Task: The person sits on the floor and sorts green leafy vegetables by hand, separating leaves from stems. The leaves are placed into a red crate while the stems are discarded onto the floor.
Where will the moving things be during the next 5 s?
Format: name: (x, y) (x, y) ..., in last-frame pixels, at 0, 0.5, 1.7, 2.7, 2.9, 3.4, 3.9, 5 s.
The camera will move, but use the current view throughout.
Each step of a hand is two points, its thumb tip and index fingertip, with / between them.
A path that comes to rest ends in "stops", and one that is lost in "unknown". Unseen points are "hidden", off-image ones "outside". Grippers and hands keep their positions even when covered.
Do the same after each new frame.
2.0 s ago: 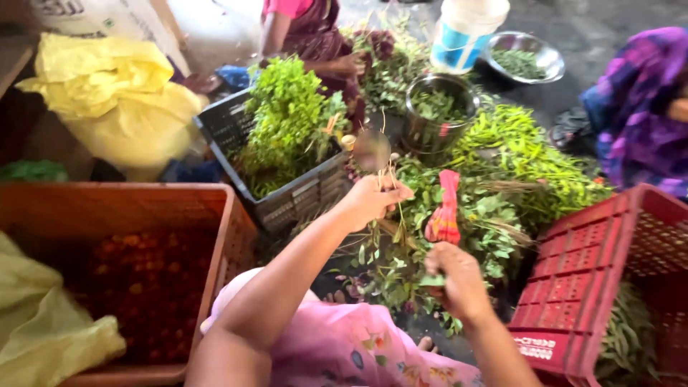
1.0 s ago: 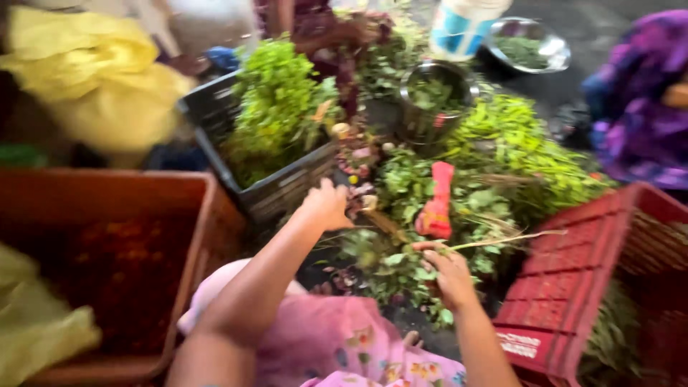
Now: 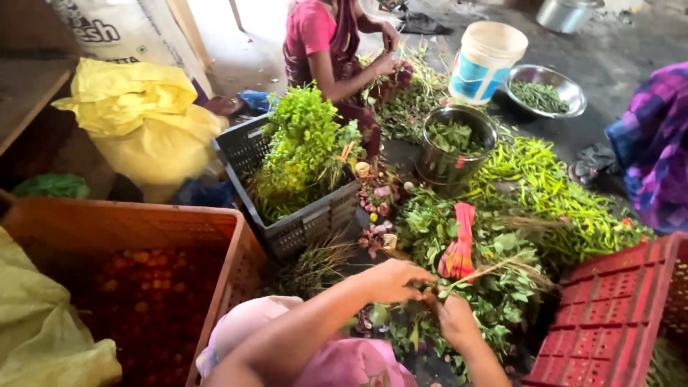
long leafy stem with pale root: (443, 288) (411, 244) (445, 280) (383, 226) (401, 236) (416, 255) (385, 213) (383, 239)
left hand: (424, 299)/(434, 281) (414, 247)/(417, 248) (443, 292)/(435, 283) (382, 213)/(387, 216) (403, 224)/(407, 226) (417, 252)/(420, 257) (383, 206)/(388, 212) (373, 201)/(380, 218)
right hand: (431, 299)/(430, 297) (430, 299)/(430, 298) (421, 311)/(415, 305) (425, 290)/(417, 298) (430, 284)/(422, 287) (394, 305)/(396, 311) (425, 286)/(417, 292) (408, 298)/(400, 298)

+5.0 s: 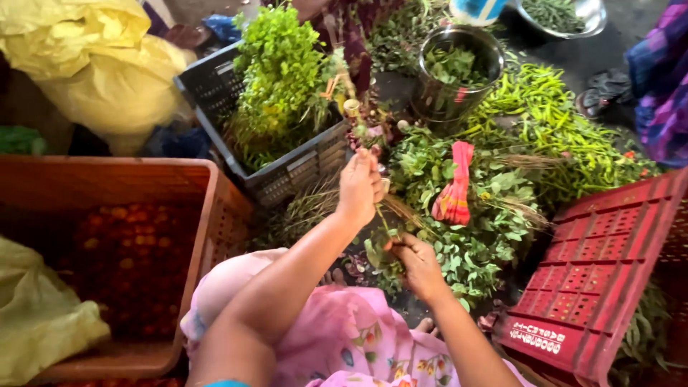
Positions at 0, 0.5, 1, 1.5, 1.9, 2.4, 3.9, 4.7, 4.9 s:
long leafy stem with pale root: (373, 193) (378, 169) (354, 166) (349, 193) (329, 202) (287, 163) hidden hidden hidden
short leafy sprig: hidden hidden hidden hidden hidden hidden (410, 260) (406, 245) (414, 249)
left hand: (361, 152)/(370, 171) (375, 166)/(381, 184) (351, 143)/(355, 162) (328, 136)/(332, 157) (320, 149)/(320, 168) (288, 169)/(274, 176) (416, 236)/(419, 229) (400, 212)/(403, 209) (412, 225)/(416, 223)
right hand: (400, 252)/(391, 253) (381, 253)/(393, 224) (365, 238)/(359, 245) (375, 231)/(366, 227) (355, 250)/(349, 240) (453, 252)/(452, 255) (427, 244)/(424, 232) (428, 250)/(424, 250) (433, 247)/(422, 237)

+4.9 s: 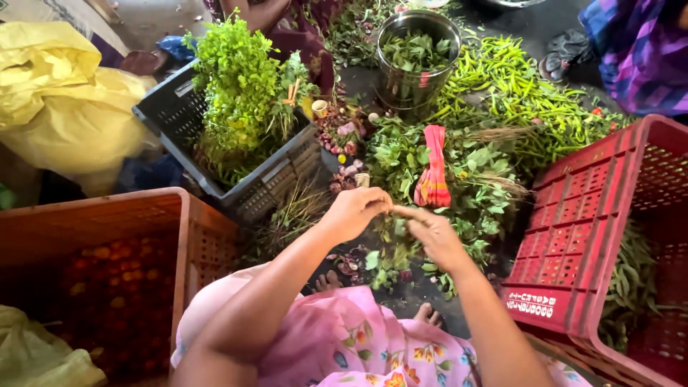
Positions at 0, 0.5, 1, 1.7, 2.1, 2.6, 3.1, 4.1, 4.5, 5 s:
short leafy sprig: (391, 231) (395, 231) (366, 203) (364, 217) (365, 212) (274, 162) hidden hidden hidden hidden
bunch of leafy greens with roots: hidden hidden hidden hidden hidden hidden hidden (436, 225) (441, 190) (473, 189)
left hand: (385, 207)/(389, 205) (395, 207)/(397, 203) (350, 159)/(353, 159) (336, 157)/(340, 156) (335, 157)/(339, 155) (256, 131)/(260, 130) (326, 262)/(324, 238) (316, 244)/(321, 219) (320, 242)/(319, 221) (412, 206)/(414, 233)
right hand: (410, 226)/(399, 217) (402, 225)/(402, 220) (428, 211)/(423, 217) (378, 222)/(375, 227) (377, 230)/(369, 231) (376, 263)/(370, 269) (414, 193)/(409, 191) (417, 228)/(420, 222) (455, 207)/(451, 191) (475, 193)/(482, 175)

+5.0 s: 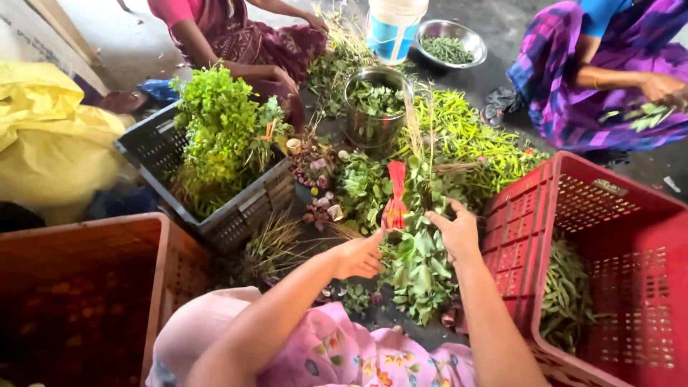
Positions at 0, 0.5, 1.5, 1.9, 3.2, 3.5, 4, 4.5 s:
bunch of leafy greens with roots: (428, 215) (452, 206) (384, 203) (359, 198) (351, 250) (343, 251) (320, 235) (341, 247)
left hand: (377, 233)/(381, 259) (340, 177)/(364, 180) (375, 167)/(376, 162) (368, 160)/(369, 156) (361, 233)/(366, 225) (355, 241)/(353, 238) (341, 205)/(340, 203) (356, 218)/(356, 217)
right hand: (429, 218)/(435, 203) (452, 224)/(463, 208) (397, 248)/(404, 223) (423, 224)/(428, 209) (367, 242)/(365, 238) (358, 254)/(360, 248) (400, 232)/(393, 236) (355, 251)/(355, 244)

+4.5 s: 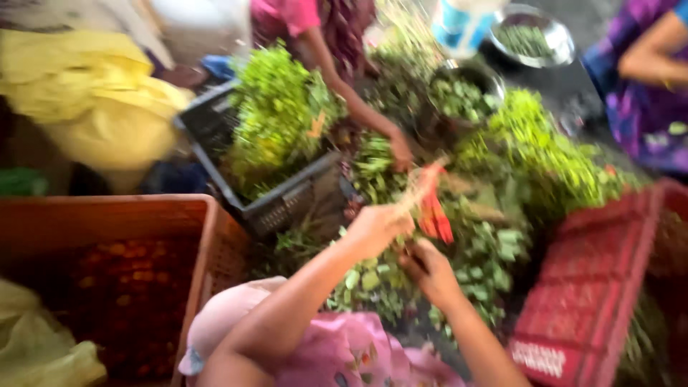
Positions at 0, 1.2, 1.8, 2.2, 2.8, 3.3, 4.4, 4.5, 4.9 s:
bunch of leafy greens with roots: (387, 253) (369, 238) (377, 241) (394, 245) (420, 267) (410, 268) (412, 266) (401, 260) (394, 255)
left hand: (408, 226)/(408, 224) (385, 206)/(384, 211) (381, 194)/(384, 196) (413, 226)/(409, 229) (363, 208)/(358, 208) (420, 257)/(417, 232) (431, 258)/(433, 247) (426, 253)/(430, 244) (421, 239)/(418, 233)
right hand: (401, 260)/(402, 252) (392, 259)/(396, 258) (408, 255)/(408, 249) (388, 256)/(391, 245) (418, 277)/(417, 275) (411, 267)/(409, 265) (409, 274)/(407, 266) (410, 278)/(409, 269) (432, 258)/(426, 246)

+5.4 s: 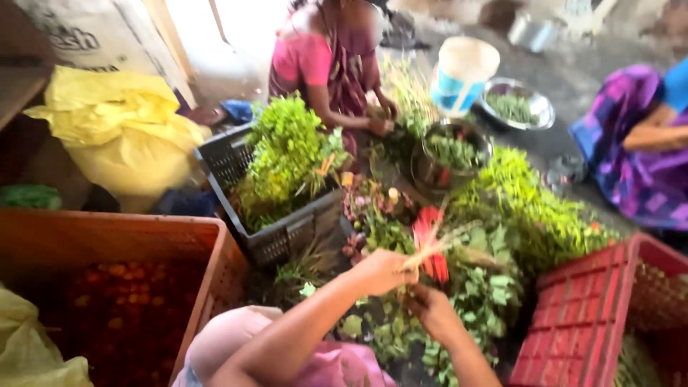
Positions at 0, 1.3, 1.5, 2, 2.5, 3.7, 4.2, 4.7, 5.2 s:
bunch of leafy greens with roots: (389, 292) (377, 264) (380, 275) (383, 285) (389, 285) (384, 276) (379, 287) (381, 288) (358, 255)
left hand: (414, 279)/(413, 275) (406, 246)/(398, 240) (412, 257)/(405, 247) (412, 283)/(409, 277) (405, 283)/(404, 279) (406, 274)/(407, 263) (405, 277)/(404, 276) (412, 275)/(407, 276) (387, 241)/(387, 239)
right hand: (402, 300)/(402, 293) (423, 279)/(421, 282) (402, 292)/(406, 290) (408, 294)/(411, 289) (412, 296)/(411, 292) (409, 287)/(411, 283) (415, 294)/(410, 295) (424, 294)/(421, 291) (461, 280)/(467, 284)

